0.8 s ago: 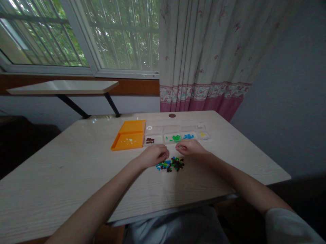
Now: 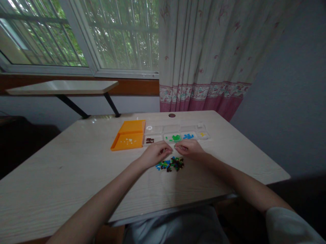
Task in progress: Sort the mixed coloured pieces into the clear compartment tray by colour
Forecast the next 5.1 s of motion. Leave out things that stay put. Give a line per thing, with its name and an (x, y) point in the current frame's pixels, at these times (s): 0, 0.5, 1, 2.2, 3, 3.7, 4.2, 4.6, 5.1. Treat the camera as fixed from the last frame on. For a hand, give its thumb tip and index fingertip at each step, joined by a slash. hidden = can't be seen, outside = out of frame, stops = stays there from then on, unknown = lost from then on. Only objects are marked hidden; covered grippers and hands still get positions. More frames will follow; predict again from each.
small green piece: (175, 147) (180, 140) hidden hidden hidden hidden hidden hidden hidden
small blue piece: hidden hidden hidden (172, 147) (179, 142) (184, 137) hidden hidden hidden
left hand: (170, 152)/(172, 153) (167, 155)/(171, 155) (167, 154)/(168, 155) (172, 147)/(171, 150) (169, 159)/(169, 159) (170, 158)/(168, 161) (169, 158)/(167, 160) (169, 154)/(170, 151) (172, 156)/(170, 155)
right hand: (177, 148)/(176, 148) (182, 142)/(180, 141) (181, 139)/(180, 139) (173, 150)/(172, 148) (180, 143)/(180, 141) (186, 139)/(184, 137) (191, 134)/(191, 134) (186, 137)/(185, 137) (174, 156)/(173, 154)

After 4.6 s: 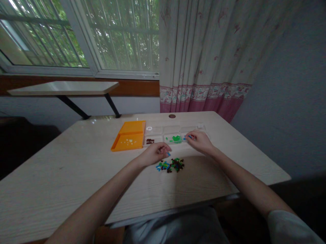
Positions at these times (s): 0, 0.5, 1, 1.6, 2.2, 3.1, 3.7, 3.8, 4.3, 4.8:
small blue piece: (169, 154) (171, 155) (172, 154) (185, 138) (185, 136) hidden hidden hidden hidden hidden
small blue piece: hidden hidden hidden (167, 157) (167, 156) (169, 153) (171, 151) (173, 149) (182, 139) (182, 137)
left hand: (170, 155)/(170, 152) (172, 157)/(171, 156) (171, 156)/(171, 156) (166, 158)/(167, 158) (164, 157)/(168, 157) (169, 154)/(169, 153) (171, 153)/(170, 151) (169, 154)/(168, 152) (160, 161)/(162, 163) (159, 160)/(162, 162)
right hand: (187, 138)/(186, 138) (174, 156)/(173, 155) (175, 155)/(173, 153) (187, 139)/(186, 138) (187, 137)/(185, 136) (182, 145)/(181, 142) (174, 154)/(173, 151) (175, 151)/(174, 149) (185, 141)/(182, 139) (185, 140)/(183, 137)

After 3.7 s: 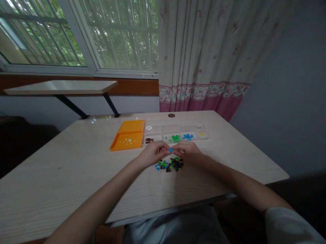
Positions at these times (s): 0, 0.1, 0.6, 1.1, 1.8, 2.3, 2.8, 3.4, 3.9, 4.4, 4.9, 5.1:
small blue piece: (171, 150) (172, 148) (181, 138) (181, 137) hidden hidden hidden hidden hidden hidden hidden hidden
small brown piece: hidden hidden (162, 160) (162, 159) (163, 159) (169, 150) (171, 150) (171, 149) (156, 133) (153, 132) hidden hidden
small brown piece: hidden hidden hidden hidden hidden hidden hidden hidden hidden (181, 159) (181, 156) (179, 150)
left hand: (170, 152)/(169, 150) (168, 153)/(167, 151) (159, 160)/(161, 162) (158, 159)/(161, 161) (158, 160)/(162, 160) (168, 151)/(169, 152) (170, 149)/(170, 152) (169, 149)/(170, 149) (153, 134)/(154, 134) (151, 133)/(152, 133) (147, 138)/(147, 138) (150, 139)/(151, 138)
right hand: (173, 153)/(172, 150) (174, 151)/(173, 148) (184, 140)/(182, 138) (184, 139)/(182, 136) (182, 142)/(179, 141) (174, 153)/(170, 151) (174, 152)/(171, 150) (174, 152)/(172, 149) (182, 157)/(181, 156) (184, 160)/(182, 159) (183, 157)/(182, 157) (180, 150)/(180, 151)

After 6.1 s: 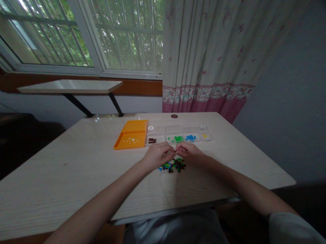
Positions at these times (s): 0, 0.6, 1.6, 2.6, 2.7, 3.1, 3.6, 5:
small brown piece: (175, 151) (160, 134) hidden hidden hidden hidden hidden hidden
small white piece: hidden hidden hidden (175, 150) (176, 150) (174, 150) (163, 136) hidden
left hand: (173, 154)/(173, 153) (158, 136)/(159, 136) (149, 139)/(148, 139) (174, 153)/(173, 153) (174, 152)/(173, 152) (172, 151)/(172, 152) (162, 139)/(162, 139) (139, 135)/(140, 135)
right hand: (176, 152)/(177, 151) (184, 156)/(180, 156) (184, 160)/(181, 158) (176, 152)/(177, 154) (176, 151)/(177, 154) (176, 153)/(177, 156) (179, 159)/(180, 158) (179, 155)/(179, 155)

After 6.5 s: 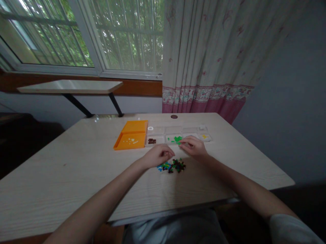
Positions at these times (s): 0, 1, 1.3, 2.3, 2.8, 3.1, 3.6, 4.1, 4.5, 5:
small brown piece: hidden (170, 156) (170, 156) (173, 151) (170, 146) (161, 135) (160, 135) hidden hidden hidden
small green piece: hidden hidden hidden hidden hidden hidden (180, 160) (179, 156) (175, 154) (174, 152)
left hand: (172, 156)/(175, 157) (167, 155)/(170, 155) (168, 156)/(169, 156) (171, 152)/(172, 152) (168, 148)/(170, 148) (159, 137)/(160, 137) (158, 137)/(160, 136) (157, 141)/(158, 142) (171, 154)/(172, 155) (170, 155)/(172, 157)
right hand: (180, 146)/(179, 143) (184, 138)/(183, 136) (183, 140)/(181, 138) (175, 154)/(174, 152) (178, 152)/(176, 151) (183, 159)/(179, 158) (183, 159)/(180, 159) (181, 154)/(179, 155) (176, 155)/(175, 154) (175, 154)/(174, 153)

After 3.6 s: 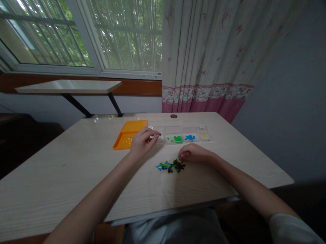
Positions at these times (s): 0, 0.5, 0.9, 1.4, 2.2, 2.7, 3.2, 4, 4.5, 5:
small green piece: (179, 159) (178, 155) (174, 153) (173, 152) (178, 144) (183, 139) hidden hidden hidden hidden
left hand: (158, 136)/(159, 135) (157, 141)/(158, 141) (171, 154)/(172, 154) (170, 155)/(172, 156) (166, 157)/(165, 159) (164, 155)/(165, 157) (163, 155)/(163, 158) (172, 149)/(172, 149) (173, 150)/(172, 150) (173, 152)/(172, 153)
right hand: (183, 159)/(180, 159) (180, 154)/(179, 154) (176, 154)/(175, 154) (175, 154)/(173, 152) (180, 147)/(178, 146) (185, 141)/(183, 140) (185, 140)/(183, 139) (174, 151)/(174, 150) (174, 151)/(175, 151) (175, 153)/(174, 152)

